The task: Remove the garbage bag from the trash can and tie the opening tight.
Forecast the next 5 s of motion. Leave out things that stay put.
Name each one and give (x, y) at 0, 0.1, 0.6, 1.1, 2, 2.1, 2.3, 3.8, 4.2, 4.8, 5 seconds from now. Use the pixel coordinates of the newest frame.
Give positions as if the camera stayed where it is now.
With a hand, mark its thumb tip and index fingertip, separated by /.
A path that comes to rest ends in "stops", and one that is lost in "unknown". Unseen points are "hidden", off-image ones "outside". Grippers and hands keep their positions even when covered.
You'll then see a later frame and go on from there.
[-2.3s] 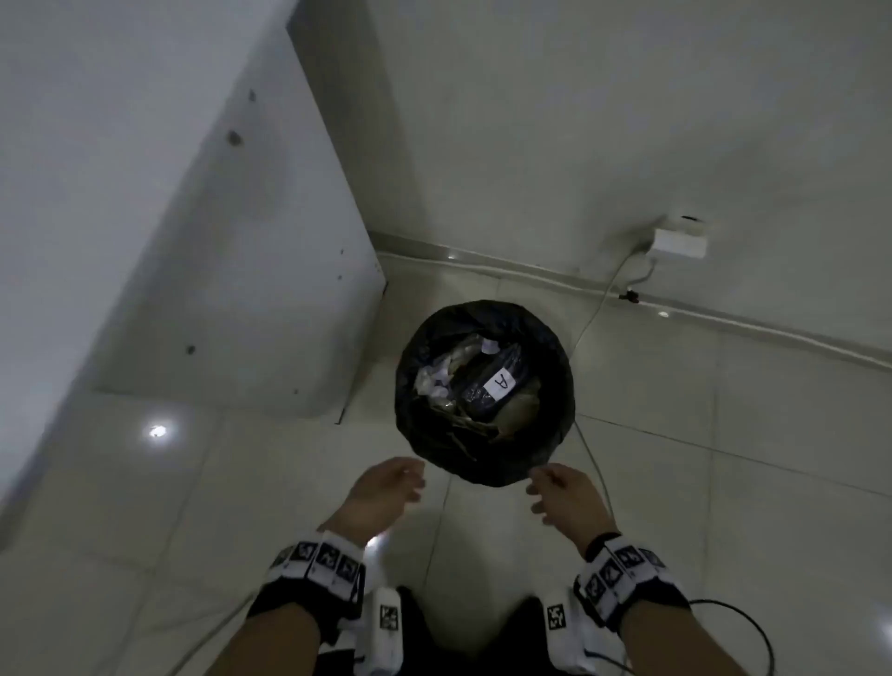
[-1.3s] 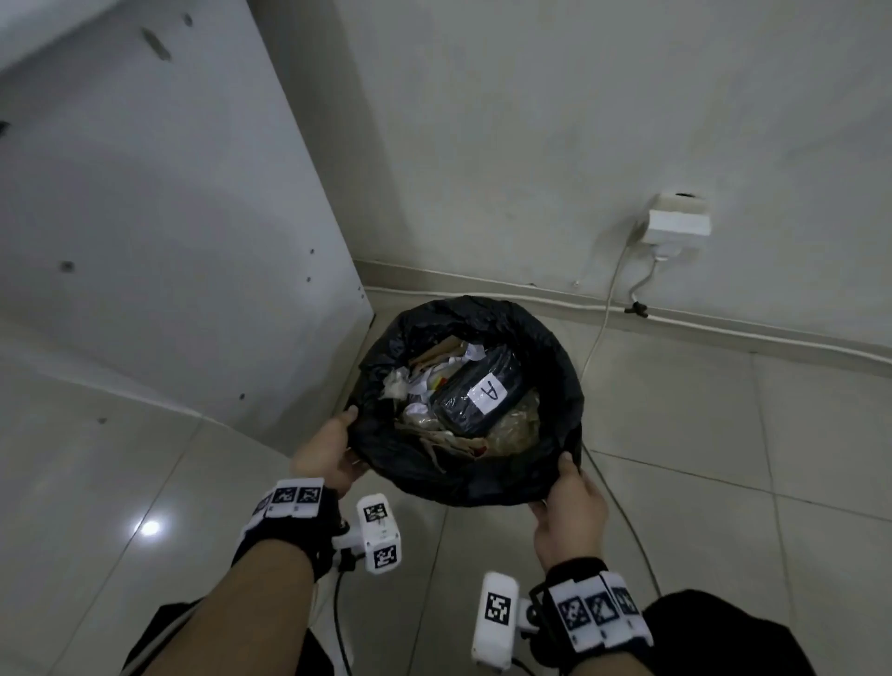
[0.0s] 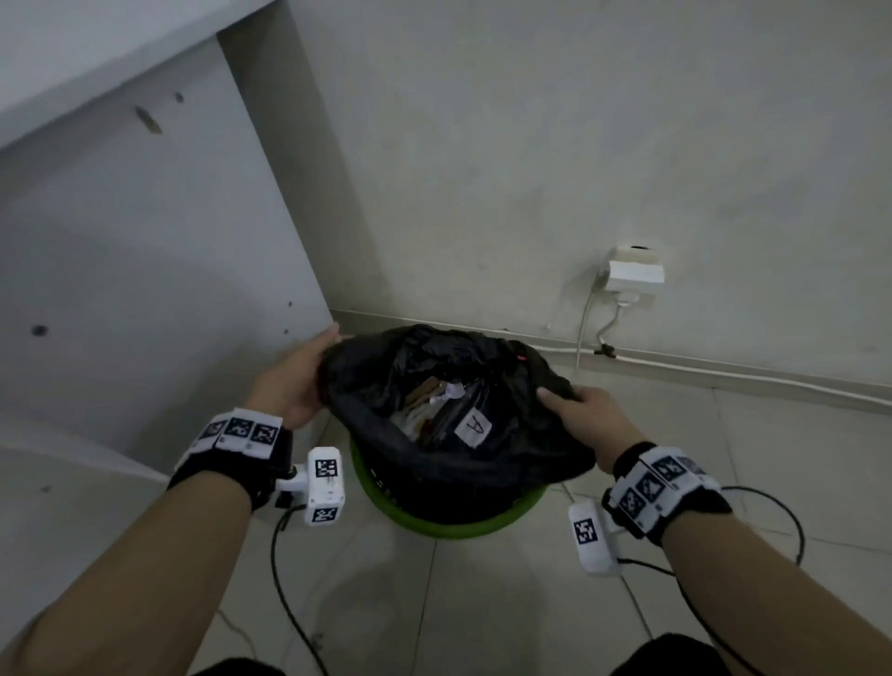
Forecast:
black garbage bag with red drawstring: (453, 418) (452, 419) (446, 408) (440, 381) (425, 386) (426, 378) (422, 366) (388, 406) (463, 429) (396, 402) (418, 387)
left hand: (342, 335)/(367, 346) (357, 356)/(367, 370) (308, 315)/(319, 315) (234, 252)/(243, 229) (227, 300)/(243, 326) (228, 302)/(246, 292) (250, 282)/(267, 278) (283, 98)/(292, 91) (485, 383)/(488, 370) (240, 206)/(244, 209) (413, 409)/(346, 318)
right hand: (538, 386)/(540, 395) (568, 353)/(561, 362) (612, 333)/(605, 340) (649, 292)/(641, 279) (580, 186)/(573, 220) (608, 128)/(592, 155) (633, 29)/(618, 68) (418, 153)/(390, 136) (544, 3)/(530, 54) (462, 324)/(486, 330) (463, 304)/(484, 320)

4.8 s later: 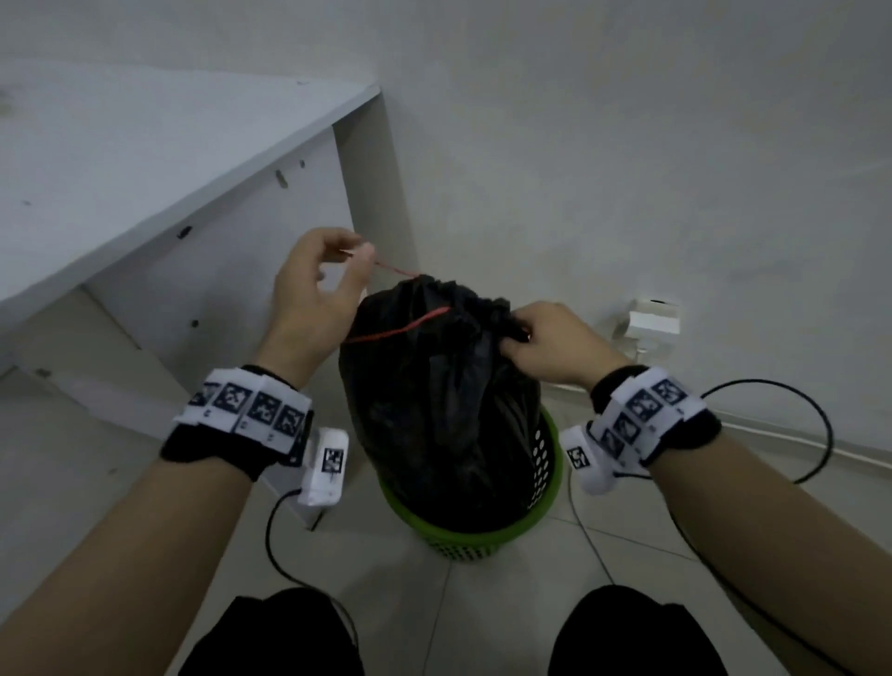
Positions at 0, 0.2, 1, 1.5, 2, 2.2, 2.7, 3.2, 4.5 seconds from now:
black garbage bag with red drawstring: (446, 401) (461, 395) (460, 432) (473, 435) (465, 421) (468, 405) (475, 392) (485, 374) (486, 404)
left hand: (364, 246)/(360, 248) (461, 407)/(407, 336) (445, 407)/(439, 397) (478, 450)/(461, 445) (484, 439)/(473, 415) (444, 369)/(430, 336) (471, 281)/(475, 281) (405, 122)/(427, 173) (431, 185)/(455, 183)
right hand: (503, 345)/(522, 351) (503, 331)/(519, 345) (469, 431)/(471, 441) (480, 423)/(485, 408) (480, 400)/(474, 385) (489, 370)/(499, 360) (502, 337)/(499, 325) (562, 291)/(588, 295) (540, 272)/(537, 283)

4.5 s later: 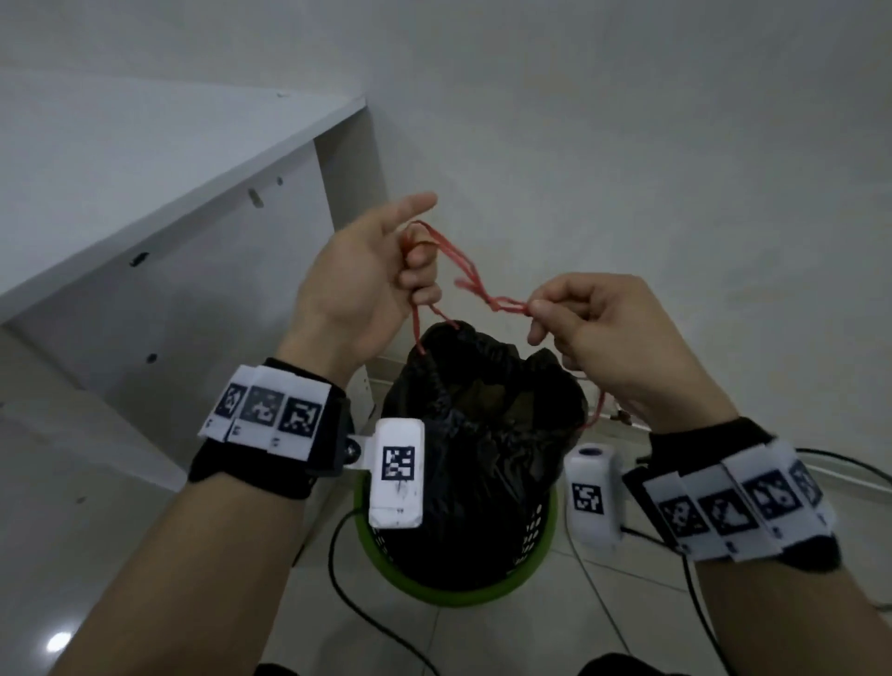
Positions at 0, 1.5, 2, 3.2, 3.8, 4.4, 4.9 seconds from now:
black garbage bag with red drawstring: (474, 453) (471, 458) (458, 449) (455, 458) (444, 466) (451, 479) (462, 489)
left hand: (412, 209)/(439, 205) (478, 325)/(499, 340) (403, 257)/(435, 315) (418, 364)/(447, 349) (438, 357)/(427, 395) (453, 365)/(443, 359) (457, 428)/(463, 412)
right hand: (533, 304)/(530, 317) (536, 332)/(521, 344) (533, 293)/(522, 288) (500, 361)/(506, 364) (477, 395)/(473, 387) (486, 419)/(467, 394) (475, 437)/(491, 420)

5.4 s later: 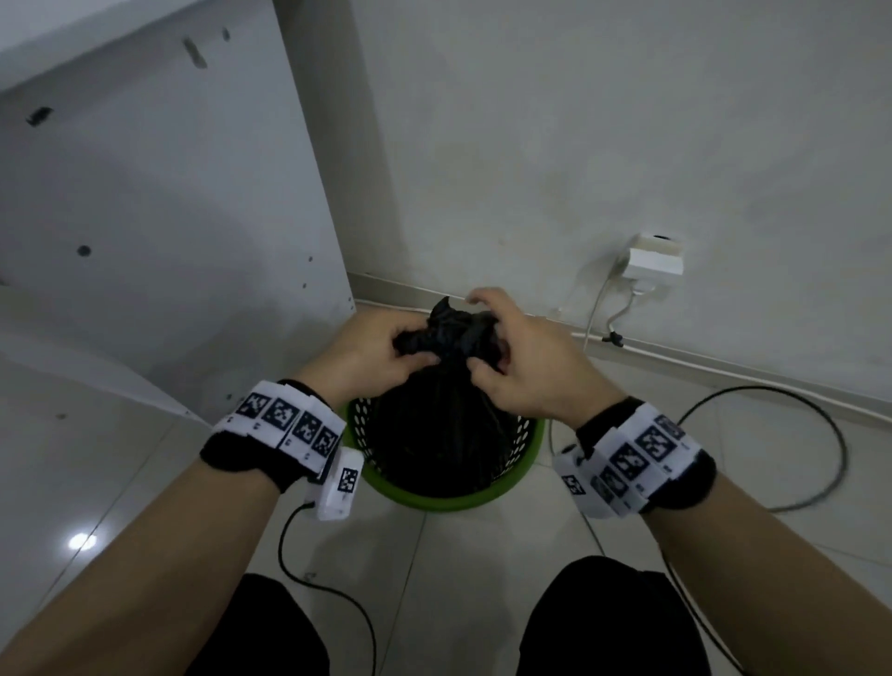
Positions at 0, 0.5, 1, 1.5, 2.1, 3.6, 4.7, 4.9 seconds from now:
black garbage bag with red drawstring: (446, 401) (434, 408) (431, 412) (439, 410) (436, 419) (429, 413) (444, 415) (441, 408)
left hand: (438, 356)/(428, 358) (437, 386)/(422, 385) (433, 392)/(424, 370) (426, 411)/(435, 393) (411, 429)/(415, 426) (400, 419)/(388, 427) (430, 412)/(436, 388) (434, 413)/(448, 390)
right hand: (473, 359)/(465, 301) (458, 385)/(451, 367) (457, 390)/(446, 364) (451, 415)/(468, 411) (426, 432)/(442, 418) (448, 432)/(446, 423) (472, 412)/(462, 420) (456, 402)/(448, 407)

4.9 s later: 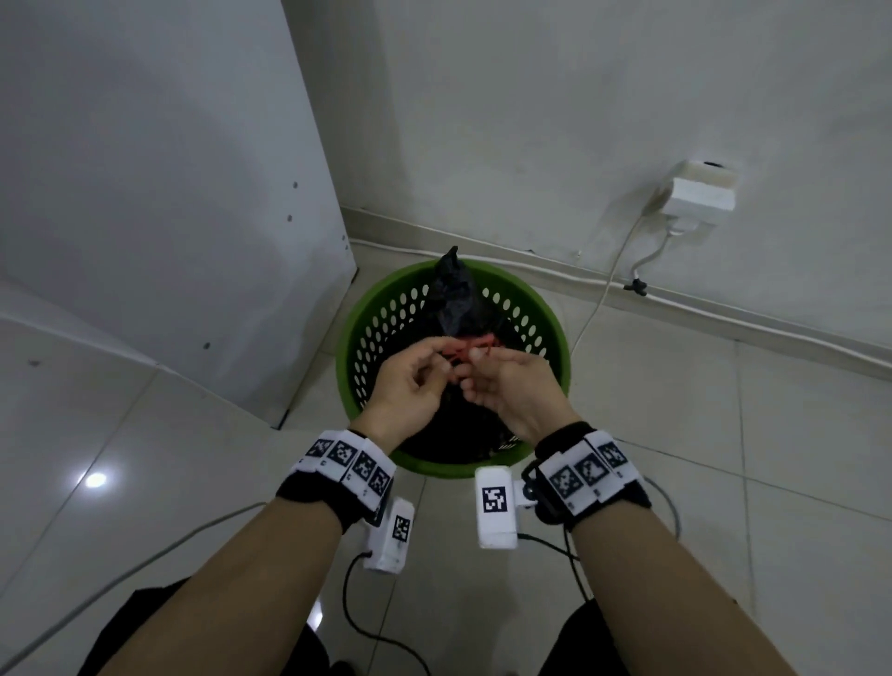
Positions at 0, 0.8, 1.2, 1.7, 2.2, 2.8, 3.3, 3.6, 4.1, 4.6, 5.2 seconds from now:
left hand: (445, 368)/(461, 341) (430, 344)/(438, 348) (419, 336)/(435, 355) (459, 401)/(461, 379) (442, 377)/(465, 382) (379, 317)/(355, 361) (361, 372)/(350, 363) (429, 399)/(424, 392) (420, 362)/(418, 379) (415, 312)/(432, 331) (443, 370)/(446, 354)
right hand: (470, 356)/(461, 361) (498, 342)/(484, 344) (450, 379)/(439, 381) (486, 353)/(478, 356) (458, 394)/(454, 407) (506, 353)/(490, 345) (546, 335)/(533, 330) (530, 351)/(535, 323) (513, 363)/(508, 361) (498, 316)/(495, 338) (473, 365)/(471, 359)

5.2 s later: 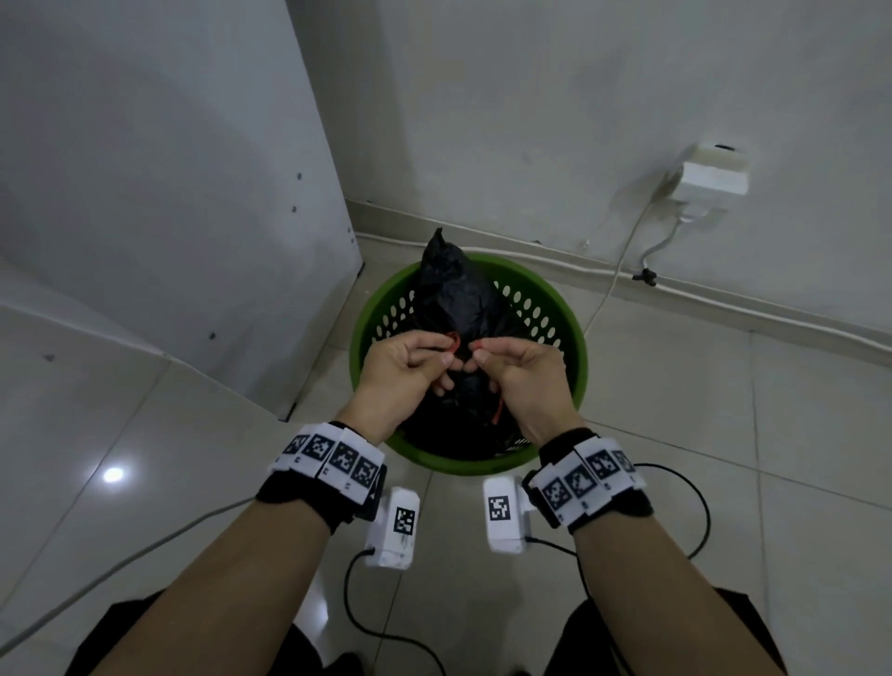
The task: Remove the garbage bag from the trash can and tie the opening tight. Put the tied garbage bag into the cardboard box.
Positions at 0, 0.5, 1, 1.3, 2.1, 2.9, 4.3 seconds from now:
black garbage bag with red drawstring: (460, 348) (464, 349) (465, 347) (469, 348) (468, 352) (460, 353) (473, 329)
left hand: (446, 359)/(449, 343) (449, 360)/(441, 343) (467, 376)/(465, 331) (461, 366)/(459, 354) (455, 396)/(464, 377) (416, 365)/(426, 353) (390, 367)/(386, 375)
right hand: (477, 354)/(474, 348) (467, 365)/(462, 358) (479, 358)/(481, 354) (473, 375)/(469, 380) (471, 403)/(464, 401) (504, 360)/(497, 345) (548, 181)/(547, 239)

